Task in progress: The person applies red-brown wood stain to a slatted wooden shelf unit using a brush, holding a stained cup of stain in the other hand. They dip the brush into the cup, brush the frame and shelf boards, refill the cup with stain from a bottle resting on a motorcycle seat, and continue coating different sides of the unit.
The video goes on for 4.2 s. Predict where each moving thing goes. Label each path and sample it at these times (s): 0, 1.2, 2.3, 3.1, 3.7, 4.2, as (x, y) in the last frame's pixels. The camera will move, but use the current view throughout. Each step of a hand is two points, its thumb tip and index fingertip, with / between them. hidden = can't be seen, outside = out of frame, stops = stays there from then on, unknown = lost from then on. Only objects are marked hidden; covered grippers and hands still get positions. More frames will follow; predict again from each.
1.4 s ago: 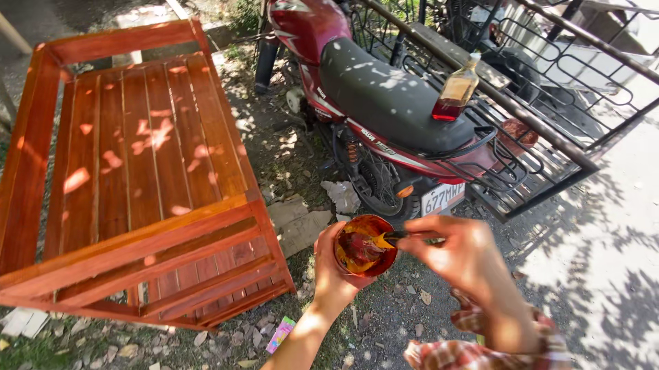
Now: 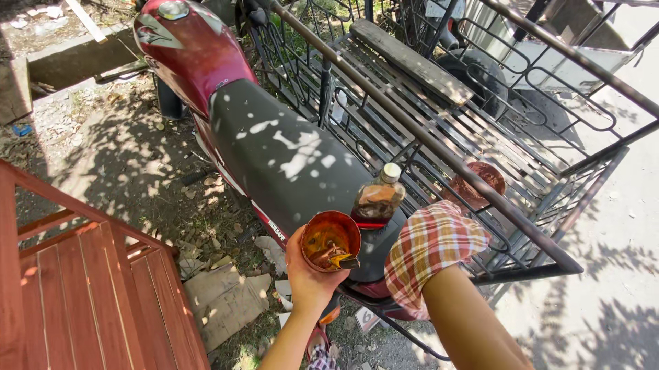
stained red plastic cup: (331, 242) (330, 169) (346, 167) stops
yellow and black handled paintbrush: (338, 259) (331, 181) (345, 173) stops
glass bottle of stain: (378, 200) (377, 186) (311, 137) (303, 166) (306, 157) (298, 162)
small white bottle cap: (391, 172) (391, 163) (351, 100) (351, 116) (351, 126) (368, 113)
red plaid cloth: (432, 250) (426, 214) stops
left hand: (352, 261)/(309, 226) (346, 198)/(318, 155) (317, 162)/(292, 139) (311, 188)/(295, 161) (301, 184)/(285, 154) (288, 188)/(277, 158)
right hand: (446, 236)/(452, 222) (380, 193)/(391, 157) (346, 85)/(354, 113) (335, 114)/(344, 130) (349, 129)/(347, 132) (369, 130)/(362, 111)

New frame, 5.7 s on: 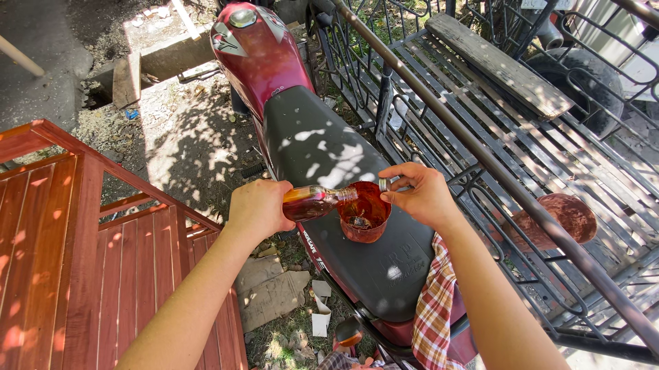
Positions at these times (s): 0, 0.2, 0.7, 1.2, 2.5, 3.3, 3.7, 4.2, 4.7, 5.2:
stained red plastic cup: (364, 213) (364, 213) (364, 213) (364, 213) (364, 213) (399, 227) (387, 247) (365, 260) (342, 353) outside
yellow and black handled paintbrush: (359, 220) (359, 220) (359, 220) (359, 220) (359, 220) (396, 236) (389, 263) (364, 282) outside outside
glass bottle of stain: (312, 201) (312, 200) (310, 204) (316, 188) (354, 177) (360, 190) (363, 196) (361, 170) stops
small white bottle cap: (383, 185) (379, 183) (358, 181) hidden (345, 153) (348, 172) (352, 180) (384, 181) (384, 181) hidden
left hand: (291, 228)/(286, 197) (300, 231)/(290, 195) (303, 233)/(292, 195) (315, 217)/(301, 184) (359, 195)/(351, 168) (359, 213)/(352, 188) (361, 221)/(351, 192) (349, 269)/(334, 220) (347, 326)/(292, 326) outside
right hand: (385, 198)/(383, 178) (380, 195)/(379, 177) (363, 190)/(355, 170) (357, 146)/(380, 165) (366, 138)/(384, 152) (386, 244)/(423, 213) (375, 265)/(415, 232) (358, 274)/(383, 225) (345, 362)/(331, 291) outside

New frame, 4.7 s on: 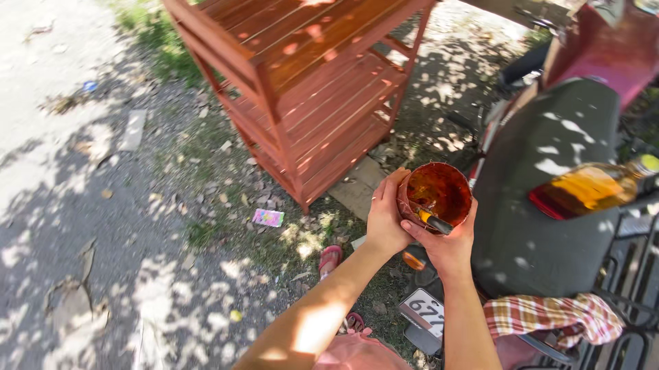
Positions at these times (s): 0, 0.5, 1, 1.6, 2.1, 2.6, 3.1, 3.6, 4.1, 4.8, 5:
stained red plastic cup: (436, 198) (311, 219) (187, 242) (127, 242) (163, 201) (187, 155) (191, 133) (144, 130) (176, 102) (221, 155) (227, 152)
yellow and black handled paintbrush: (428, 218) (295, 233) (175, 257) (100, 260) (162, 191) (215, 152) (194, 132) (111, 140) (107, 91) (212, 165) (226, 173)
left hand: (425, 216)/(407, 171) (338, 238)/(311, 193) (239, 256)/(208, 209) (187, 243)/(154, 209) (205, 216)/(180, 175) (220, 175)/(192, 139) (224, 174)/(208, 136) (177, 169)/(178, 135) (200, 144)/(202, 113) (235, 173)/(235, 148) (239, 165)/(235, 143)
right hand: (403, 224)/(450, 187) (325, 233)/(331, 210) (262, 238)/(266, 235) (182, 246)/(198, 230) (219, 192)/(226, 193) (256, 156)/(255, 161) (252, 153)/(254, 141) (171, 170)/(192, 151) (183, 136)/(169, 116) (250, 170)/(241, 161) (252, 163)/(240, 155)

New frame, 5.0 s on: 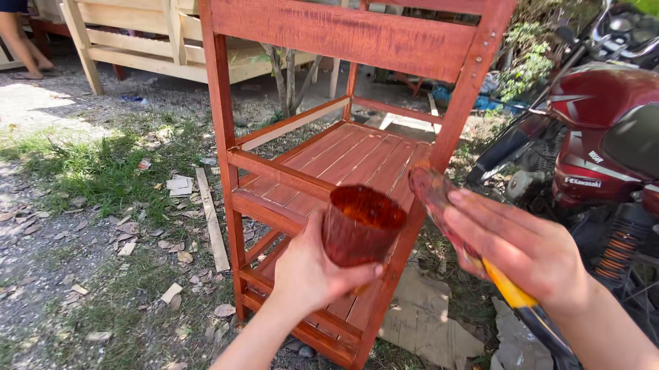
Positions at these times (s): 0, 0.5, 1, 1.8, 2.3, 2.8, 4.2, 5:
stained red plastic cup: (362, 226) (355, 164) (324, 215) (288, 342) (283, 355) (287, 362) (342, 262) (365, 132)
yellow and black handled paintbrush: (482, 259) (495, 147) (449, 231) (388, 369) outside outside (470, 171) outside
left hand: (376, 272)/(330, 224) (376, 196)/(329, 147) (339, 250)/(303, 203) outside/(275, 333) outside/(271, 342) outside/(278, 351) (356, 312)/(320, 245) (387, 159)/(342, 104)
right hand: (463, 237)/(457, 207) (488, 145)/(466, 101) (449, 229)/(427, 199) (391, 363)/(370, 343) outside outside (453, 173)/(448, 130) outside

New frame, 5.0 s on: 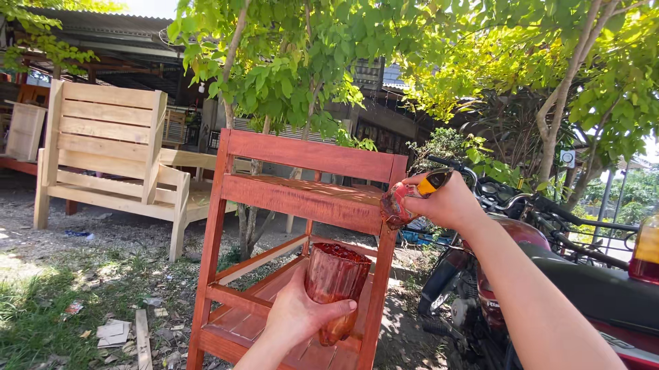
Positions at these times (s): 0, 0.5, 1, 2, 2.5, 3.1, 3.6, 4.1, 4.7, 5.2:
stained red plastic cup: (336, 286) (320, 280) (327, 287) (309, 298) outside outside outside outside outside outside
yellow and black handled paintbrush: (414, 193) (442, 169) (437, 220) (442, 278) outside outside outside outside outside (213, 369)
left hand: (352, 306)/(318, 265) (336, 300)/(304, 267) (343, 308)/(312, 271) (324, 326)/(292, 280) outside/(236, 368) outside outside outside outside outside
right hand: (407, 202)/(405, 186) (427, 173)/(427, 167) (418, 223)/(426, 200) (424, 274)/(431, 242) outside/(370, 352) outside outside outside outside/(250, 359) (209, 361)/(214, 337)

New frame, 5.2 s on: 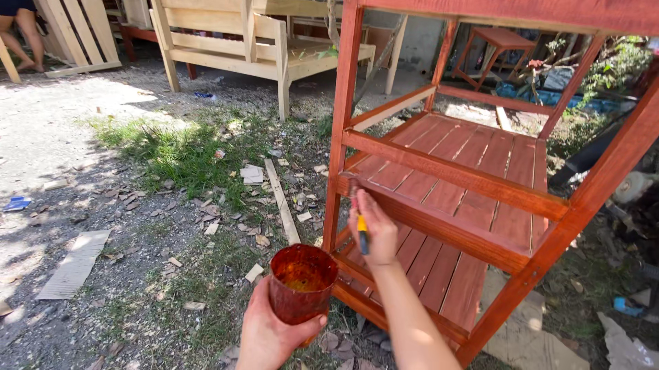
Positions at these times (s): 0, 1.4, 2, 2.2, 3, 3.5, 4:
stained red plastic cup: (302, 284) (287, 241) (336, 273) (353, 307) (342, 357) (295, 343) (310, 353)
yellow and black handled paintbrush: (359, 217) (344, 170) (527, 269) (548, 345) outside (340, 296) outside
left hand: (324, 315)/(281, 269) (310, 275)/(271, 232) (354, 310)/(320, 260) (372, 348)/(339, 295) outside/(334, 345) (321, 368)/(287, 329) outside/(299, 341)
right hand: (354, 210)/(358, 189) (337, 165)/(345, 138) (515, 249)/(546, 237) (529, 332)/(550, 312) (426, 364)/(438, 349) (334, 287)/(341, 272) outside/(458, 359)

